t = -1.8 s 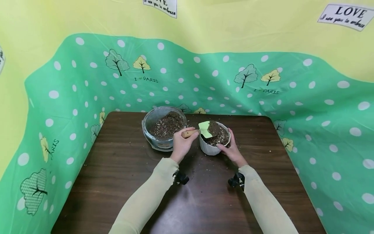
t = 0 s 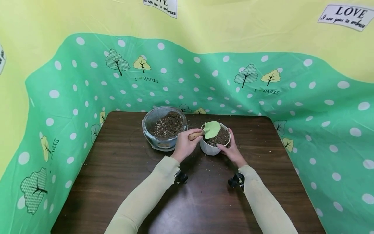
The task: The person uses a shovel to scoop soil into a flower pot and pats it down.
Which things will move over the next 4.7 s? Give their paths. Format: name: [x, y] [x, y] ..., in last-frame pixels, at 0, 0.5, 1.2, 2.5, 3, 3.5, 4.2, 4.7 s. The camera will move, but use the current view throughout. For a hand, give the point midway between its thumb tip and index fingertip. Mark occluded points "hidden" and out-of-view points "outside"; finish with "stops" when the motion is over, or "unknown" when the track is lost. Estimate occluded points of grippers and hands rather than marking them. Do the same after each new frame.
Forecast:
small green shovel with wooden handle: [205, 131] [202, 132] [200, 128] [208, 137] [208, 139] [203, 135] [205, 141] [198, 140]
left hand: [208, 134] [205, 134] [203, 130] [211, 141] [210, 142] [205, 136] [206, 146] [200, 144]

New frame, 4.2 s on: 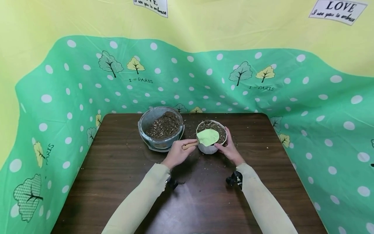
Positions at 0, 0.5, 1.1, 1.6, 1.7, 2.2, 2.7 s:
small green shovel with wooden handle: [201, 140] [194, 140] [197, 133] [202, 133] [203, 134] [187, 128] [149, 117]
left hand: [202, 145] [196, 144] [199, 137] [204, 137] [205, 137] [184, 127] [148, 113]

